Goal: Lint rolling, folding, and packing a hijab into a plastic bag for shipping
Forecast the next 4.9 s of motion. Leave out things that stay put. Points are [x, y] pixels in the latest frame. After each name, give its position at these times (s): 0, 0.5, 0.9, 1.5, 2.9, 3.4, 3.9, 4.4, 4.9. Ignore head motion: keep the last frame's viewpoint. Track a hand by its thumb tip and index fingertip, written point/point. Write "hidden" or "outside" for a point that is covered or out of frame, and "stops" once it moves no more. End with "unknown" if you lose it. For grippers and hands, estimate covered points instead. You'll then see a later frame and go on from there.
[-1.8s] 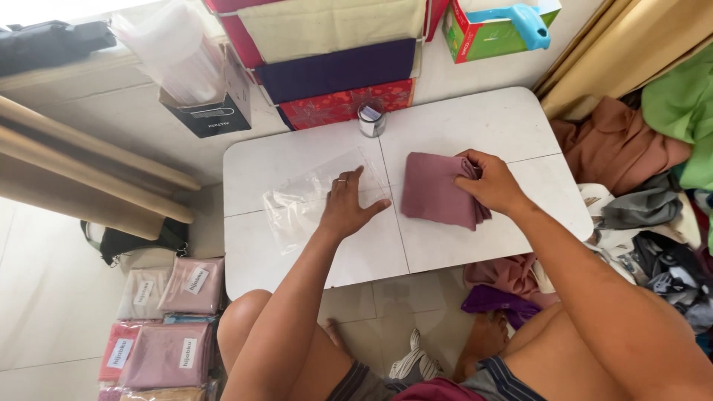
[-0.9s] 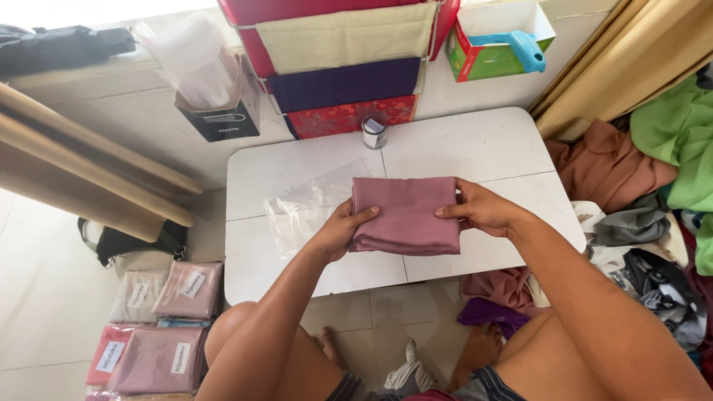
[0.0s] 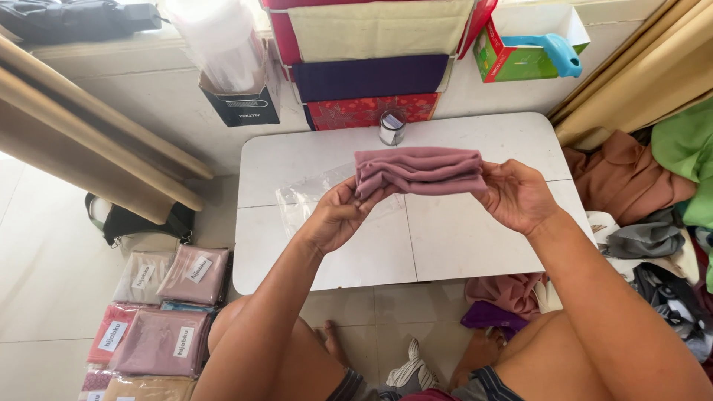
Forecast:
folded mauve hijab: [419, 173] [407, 178] [396, 183] [440, 189] [452, 236] [456, 222] [455, 233] [439, 223] [430, 211]
clear plastic bag: [323, 203] [323, 203] [323, 203] [337, 203] [364, 219] [366, 216] [367, 216] [371, 206] [367, 185]
left hand: [366, 216]/[385, 168] [379, 180]/[372, 178] [373, 187]/[360, 175] [368, 186]/[358, 169] [387, 213]/[389, 211] [384, 204]/[385, 198] [392, 203]/[395, 199] [401, 208]/[404, 200] [416, 200]/[410, 174]
right hand: [493, 167]/[472, 161] [445, 180]/[450, 174] [444, 208]/[434, 165] [438, 183]/[437, 175] [450, 230]/[449, 221] [445, 210]/[451, 208] [438, 222]/[443, 218] [432, 223]/[430, 210] [424, 216]/[438, 195]

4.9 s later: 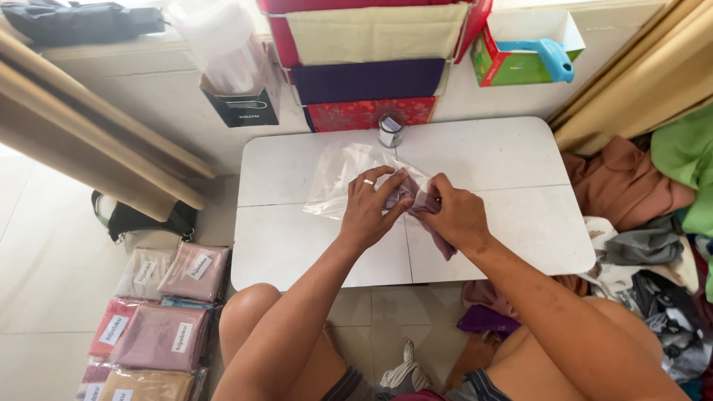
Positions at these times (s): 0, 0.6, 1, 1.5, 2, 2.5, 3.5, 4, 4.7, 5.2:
folded mauve hijab: [423, 212] [430, 203] [412, 237] [407, 236] [398, 222] [394, 212] [393, 223] [378, 225] [370, 211] [372, 210]
clear plastic bag: [362, 185] [371, 160] [357, 215] [352, 211] [360, 206] [365, 202] [373, 199] [367, 213] [363, 207] [367, 206]
left hand: [409, 201]/[404, 175] [355, 189]/[322, 203] [358, 224]/[399, 207] [344, 227]/[387, 211] [336, 209]/[385, 195] [337, 209]/[385, 193] [354, 212]/[394, 198] [330, 212]/[380, 191] [330, 205]/[384, 188] [331, 200]/[387, 190]
right hand: [418, 217]/[432, 196] [427, 201]/[436, 173] [393, 238]/[404, 186] [410, 217]/[402, 184] [410, 199]/[413, 177] [388, 234]/[387, 223] [380, 275]/[380, 199] [381, 302]/[361, 220] [398, 222]/[380, 216] [398, 224]/[386, 214]

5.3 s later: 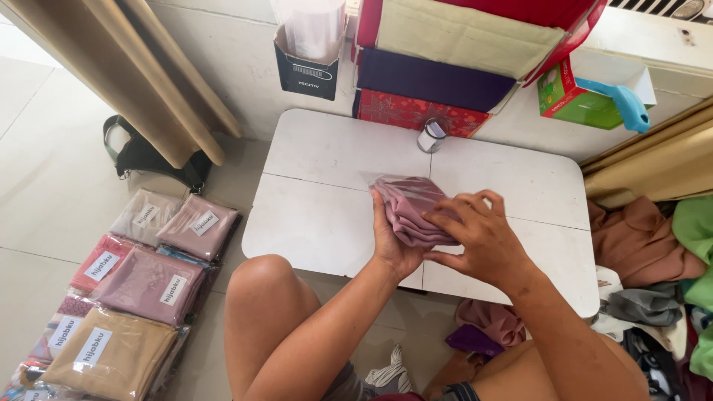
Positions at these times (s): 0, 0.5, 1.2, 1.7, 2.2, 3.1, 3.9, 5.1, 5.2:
folded mauve hijab: [413, 211] [467, 224] [479, 238] [500, 209] [469, 203] [450, 200] [452, 218] [380, 216] [382, 215]
clear plastic bag: [409, 205] [462, 228] [472, 240] [492, 213] [463, 208] [446, 203] [460, 187] [395, 214] [397, 213]
left hand: [369, 188]/[426, 192] [463, 251]/[429, 173] [455, 228]/[444, 219] [471, 189]/[462, 188] [453, 188]/[442, 176] [439, 188]/[430, 173] [432, 206]/[432, 152] [400, 245]/[396, 224] [403, 238]/[398, 218]
right hand: [422, 253]/[428, 218] [485, 230]/[483, 224] [510, 228]/[503, 222] [490, 228]/[505, 171] [480, 194]/[472, 177] [476, 188]/[476, 180] [453, 207]/[455, 184] [446, 223]/[450, 221] [452, 179]/[451, 173]

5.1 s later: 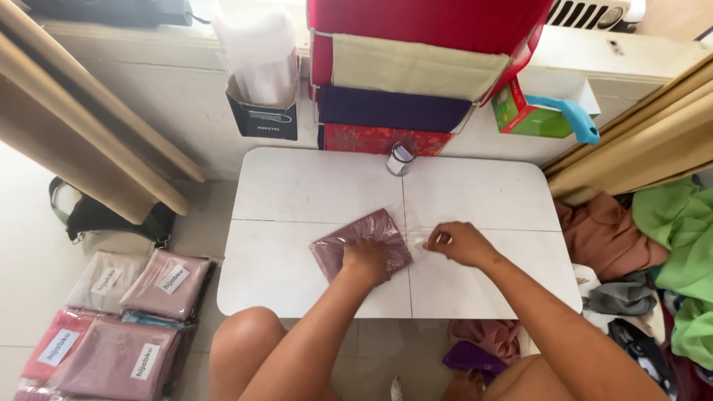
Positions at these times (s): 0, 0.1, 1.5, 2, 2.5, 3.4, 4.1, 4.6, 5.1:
clear plastic bag: [375, 242] [377, 241] [381, 246] [380, 245] [376, 247] [371, 255] [370, 257] [373, 254] [376, 252]
white hijabku label card: hidden hidden [419, 198] [444, 205] [414, 217] [390, 240] [380, 251] [372, 252] [372, 252]
left hand: [385, 272]/[378, 251] [386, 266]/[379, 246] [420, 197]/[421, 200] [398, 201]/[391, 184] [369, 238]/[364, 221] [369, 229]/[362, 222] [368, 226]/[363, 221] [368, 238]/[364, 223] [357, 248]/[358, 222]
right hand: [427, 247]/[431, 244] [426, 202]/[425, 195] [424, 207]/[418, 190] [448, 200]/[446, 193] [412, 213]/[414, 216] [394, 231]/[392, 229] [385, 248]/[382, 239] [402, 214]/[396, 210] [428, 249]/[420, 219]

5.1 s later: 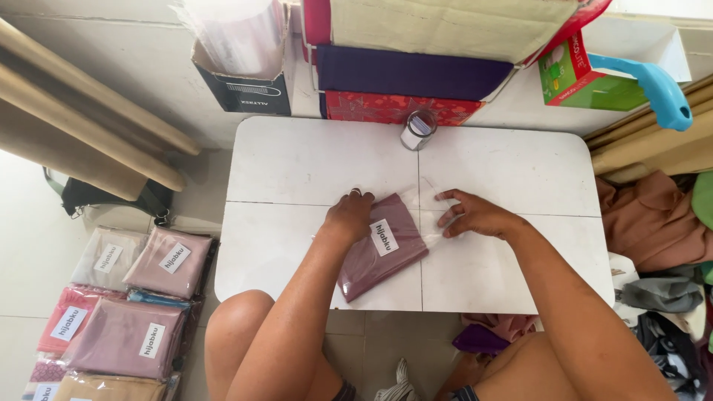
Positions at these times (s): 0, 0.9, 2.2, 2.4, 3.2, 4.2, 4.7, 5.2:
folded mauve hijab: [373, 245] [406, 249] [455, 274] [451, 278] [452, 284] [419, 244] stops
clear plastic bag: [388, 236] [413, 223] [448, 237] [443, 242] [440, 264] [414, 241] stops
white hijabku label card: [383, 237] [401, 240] [440, 266] [436, 272] [441, 275] [413, 235] stops
left hand: [366, 233]/[368, 203] [402, 207]/[398, 189] [412, 225]/[412, 211] [403, 227]/[398, 208] [418, 280]/[413, 249] [399, 215]/[379, 208] [428, 236]/[418, 200] [439, 247]/[418, 199]
right hand: [446, 237]/[438, 200] [447, 224]/[450, 200] [496, 227]/[485, 229] [492, 239]/[505, 213] [473, 267]/[480, 242] [441, 212]/[452, 193] [438, 215]/[447, 195] [440, 213]/[443, 195]

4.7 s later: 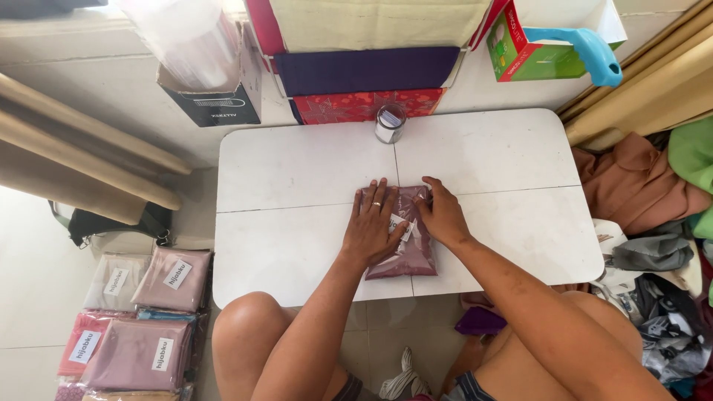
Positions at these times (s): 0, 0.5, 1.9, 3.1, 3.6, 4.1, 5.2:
folded mauve hijab: [398, 232] [398, 232] [397, 233] [397, 233] [409, 224] [426, 254] [164, 284]
clear plastic bag: [398, 232] [398, 232] [397, 233] [397, 233] [409, 224] [426, 254] [164, 284]
white hijabku label card: [400, 228] [399, 226] [400, 227] hidden [405, 223] [414, 264] [159, 285]
left hand: [407, 221]/[395, 188] [419, 231]/[395, 188] [415, 232]/[395, 191] [429, 250]/[412, 202] [378, 202]/[367, 184] [375, 272]/[365, 235] [130, 290]/[134, 296]
right hand: [417, 200]/[424, 181] [418, 199]/[420, 182] [417, 201]/[419, 183] [418, 200]/[427, 175] [425, 194]/[420, 184] [484, 175]/[491, 168] [414, 189]/[410, 171]

